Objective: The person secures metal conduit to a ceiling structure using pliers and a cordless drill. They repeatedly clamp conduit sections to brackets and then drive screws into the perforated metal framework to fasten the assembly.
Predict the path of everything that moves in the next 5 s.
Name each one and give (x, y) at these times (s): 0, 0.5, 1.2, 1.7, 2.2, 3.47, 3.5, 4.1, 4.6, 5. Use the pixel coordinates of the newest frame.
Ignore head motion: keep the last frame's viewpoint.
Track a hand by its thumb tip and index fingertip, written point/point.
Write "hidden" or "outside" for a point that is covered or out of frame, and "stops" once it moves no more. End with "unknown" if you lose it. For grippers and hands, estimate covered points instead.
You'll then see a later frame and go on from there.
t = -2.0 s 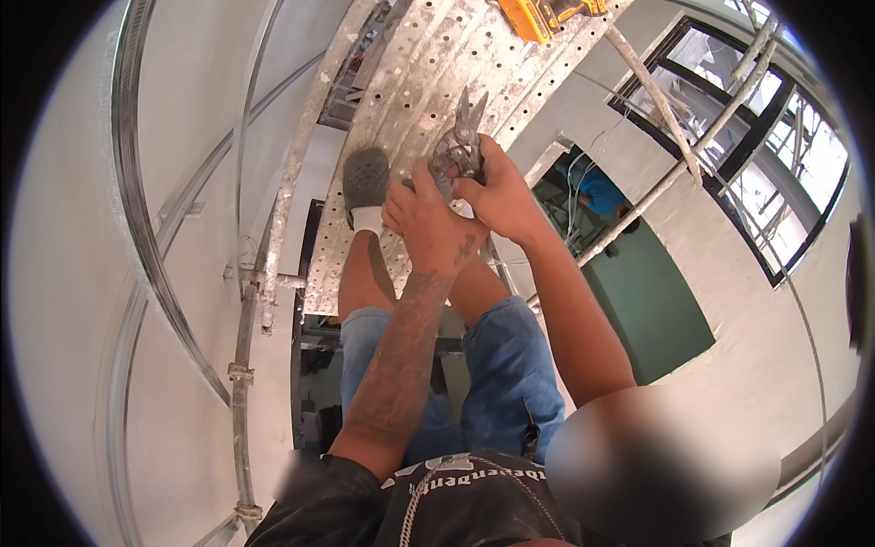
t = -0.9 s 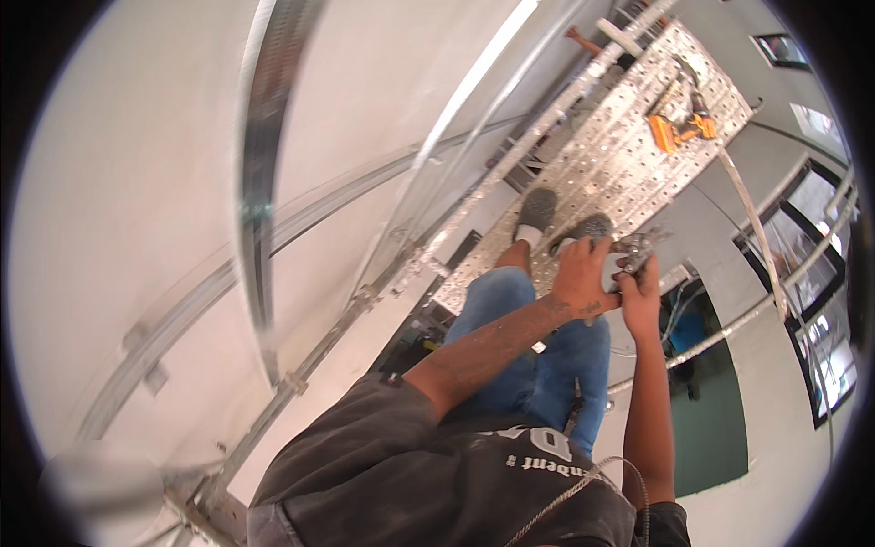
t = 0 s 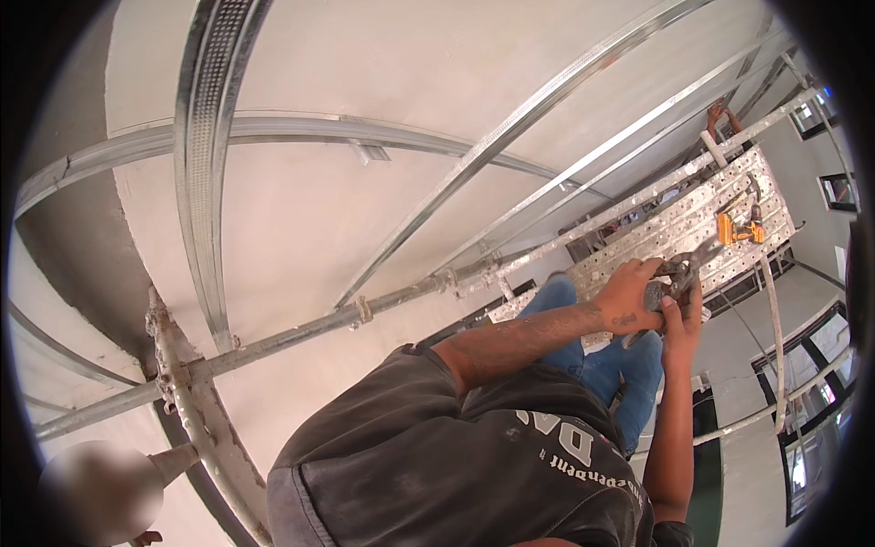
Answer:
metal tin snips with dark handles: (681, 271) (544, 240) (473, 258) (437, 255) (404, 252) (353, 227) (352, 225) (348, 223) (346, 221) (340, 223)
left hand: (657, 324)/(655, 260) (544, 311)/(540, 238) (452, 315)/(446, 251) (418, 306)/(412, 264) (414, 313)/(390, 244) (333, 255)/(369, 239) (333, 256)/(370, 240) (326, 245)/(364, 235) (325, 238)/(361, 233) (311, 234)/(342, 215)
right hand: (666, 299)/(691, 270) (516, 327)/(549, 250) (452, 311)/(466, 263) (435, 298)/(423, 251) (396, 303)/(373, 249) (350, 217)/(365, 215) (350, 218)/(365, 217) (342, 203)/(355, 206) (343, 195)/(344, 206) (330, 193)/(328, 203)

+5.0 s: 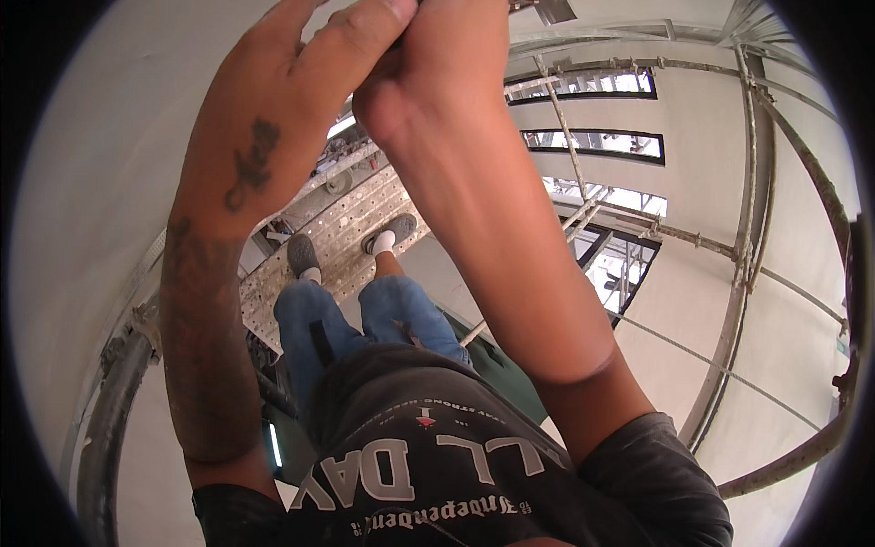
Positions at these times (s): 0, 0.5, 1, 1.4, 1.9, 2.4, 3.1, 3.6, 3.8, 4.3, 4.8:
metal tin snips with dark handles: (407, 25) (384, 37) (416, 32) (397, 35) (411, 42) (407, 57) (391, 66) (421, 45) (427, 37) (452, 25) (452, 26)
left hand: outside/(367, 16) outside/(436, 12) outside/(413, 27) (328, 12)/(384, 8) outside/(417, 17) outside/(462, 12) (494, 0)/(470, 7) (475, 4)/(462, 20) (441, 59)/(427, 82) (434, 91)/(411, 97) (426, 95)/(413, 98)
right hand: outside outside outside outside outside/(368, 4) (416, 3)/(389, 6) (412, 4)/(395, 1) outside/(399, 22) (443, 2)/(405, 66) (513, 2)/(493, 5) outside

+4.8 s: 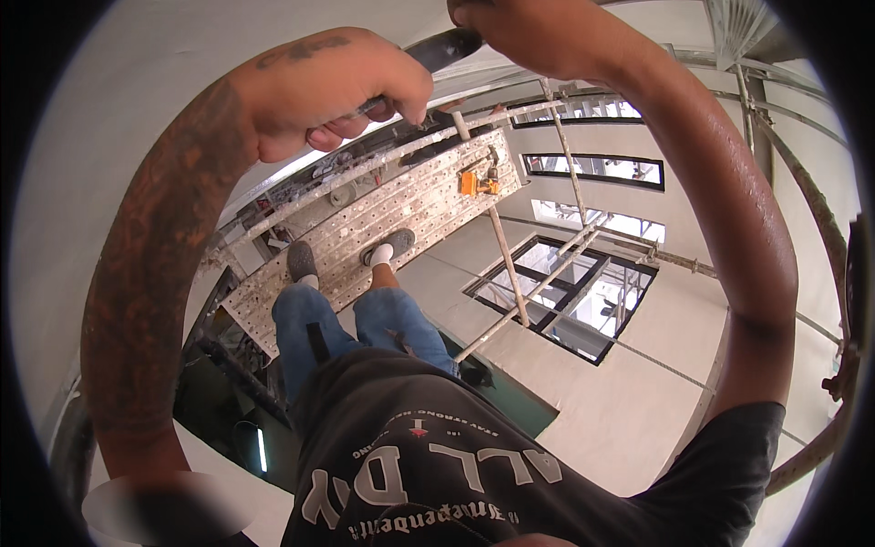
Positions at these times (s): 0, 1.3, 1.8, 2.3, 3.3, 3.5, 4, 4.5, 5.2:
metal tin snips with dark handles: (444, 49) (417, 156) (441, 173) (443, 178) (445, 85) (452, 65) (461, 49) (449, 43) (389, 58)
left hand: (416, 109)/(407, 112) (374, 232)/(363, 165) (379, 247)/(382, 177) (391, 240)/(390, 176) (399, 186)/(387, 95) (392, 147)/(388, 94) (361, 122)/(366, 106) (352, 107)/(360, 91) (359, 97)/(366, 85)
right hand: (468, 9)/(470, 22) (453, 144)/(436, 125) (420, 193)/(437, 147) (427, 204)/(439, 148) (423, 89)/(428, 76) (424, 70)/(431, 63) (413, 51)/(433, 52) (408, 35)/(431, 49) (427, 23)/(436, 36)

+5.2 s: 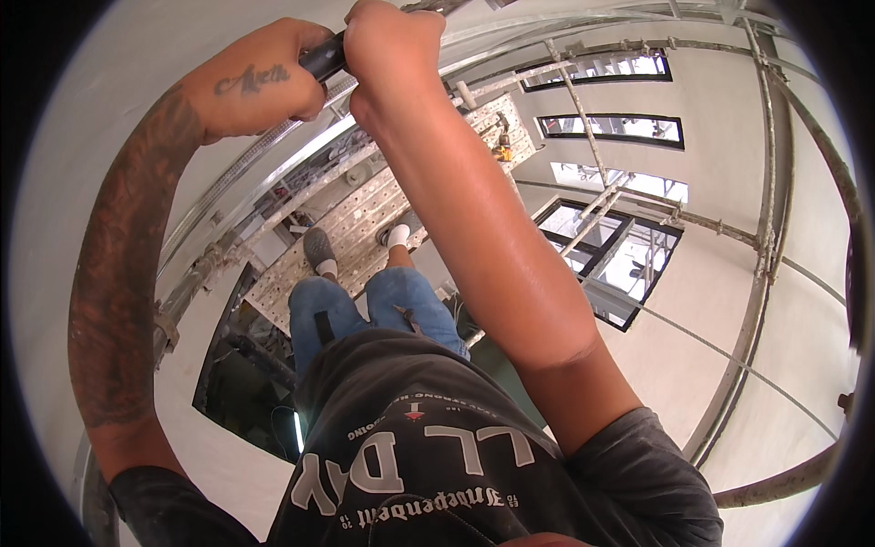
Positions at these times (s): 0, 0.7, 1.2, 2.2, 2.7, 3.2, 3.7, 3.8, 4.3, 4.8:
metal tin snips with dark handles: (335, 55) (333, 37) (346, 43) (351, 45) (340, 46) (302, 58) (281, 57) (296, 56) (283, 64) (364, 141)
left hand: (308, 104)/(317, 88) (299, 102)/(320, 77) (307, 91)/(337, 58) (344, 92)/(336, 99) (324, 91)/(322, 94) (291, 105)/(276, 112) (309, 96)/(284, 110) (318, 97)/(296, 106) (294, 104)/(281, 113) (354, 241)/(345, 203)
right hand: (367, 8)/(389, 17) outside outside/(351, 6) (374, 2)/(368, 11) outside/(360, 8) outside/(319, 5) outside outside (346, 1)/outside (346, 165)/(372, 136)

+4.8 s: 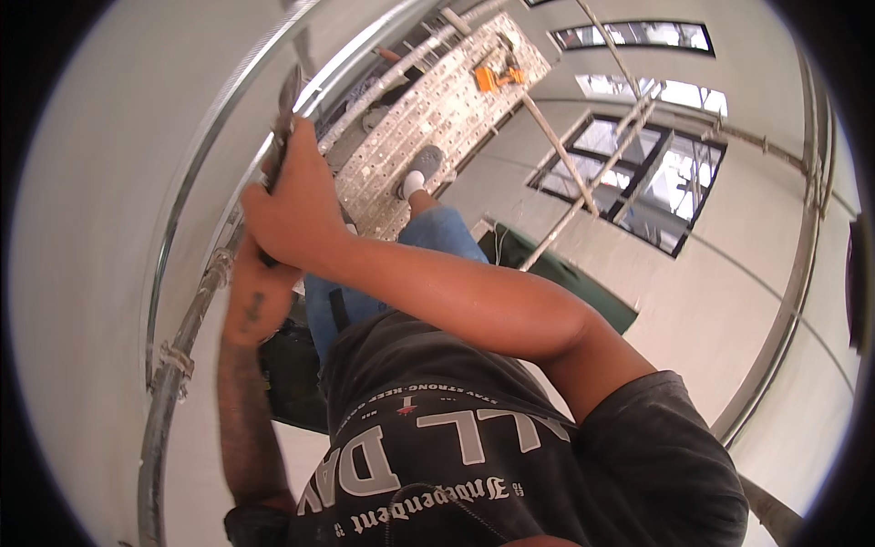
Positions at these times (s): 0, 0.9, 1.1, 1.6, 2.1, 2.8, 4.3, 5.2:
metal tin snips with dark handles: (279, 144) (521, 158) (514, 162) (475, 144) (480, 142) (471, 142) (402, 129) outside
left hand: (301, 253)/(287, 211) (431, 110)/(417, 103) (415, 81)/(407, 82) (373, 57)/(371, 61) (386, 58)/(386, 64) (417, 59)/(416, 59) (185, 48)/(169, 26) unknown
right hand: (261, 183)/(285, 134) (512, 157)/(510, 155) (506, 161)/(503, 161) (468, 145)/(461, 143) (475, 141)/(464, 143) (463, 141)/(458, 142) (444, 177)/(392, 160) (534, 70)/(382, 55)

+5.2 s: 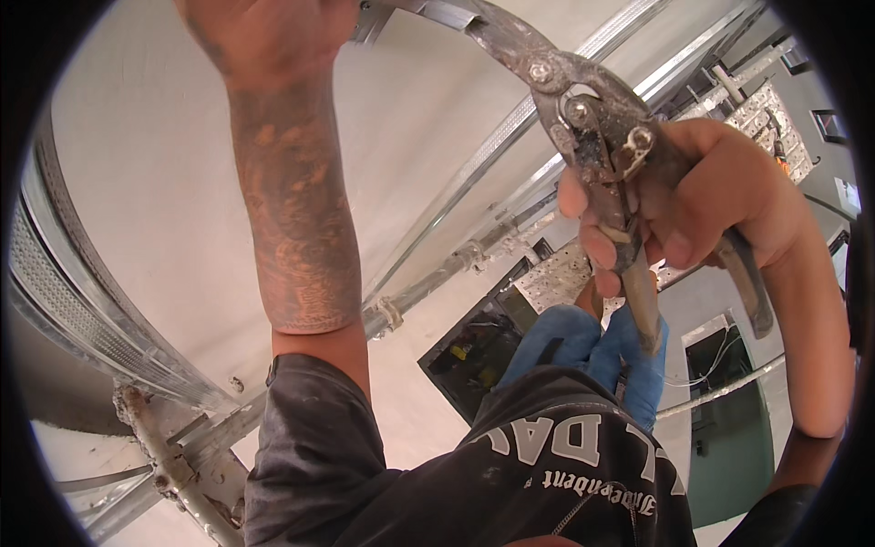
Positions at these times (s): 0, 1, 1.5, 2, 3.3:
metal tin snips with dark handles: (602, 144) (478, 183) (384, 148) (367, 132) (650, 248)
right hand: (687, 282)/(577, 213) (487, 288)/(436, 221) (355, 216)/(345, 172) (339, 179)/(339, 140) (656, 328)/(559, 286)

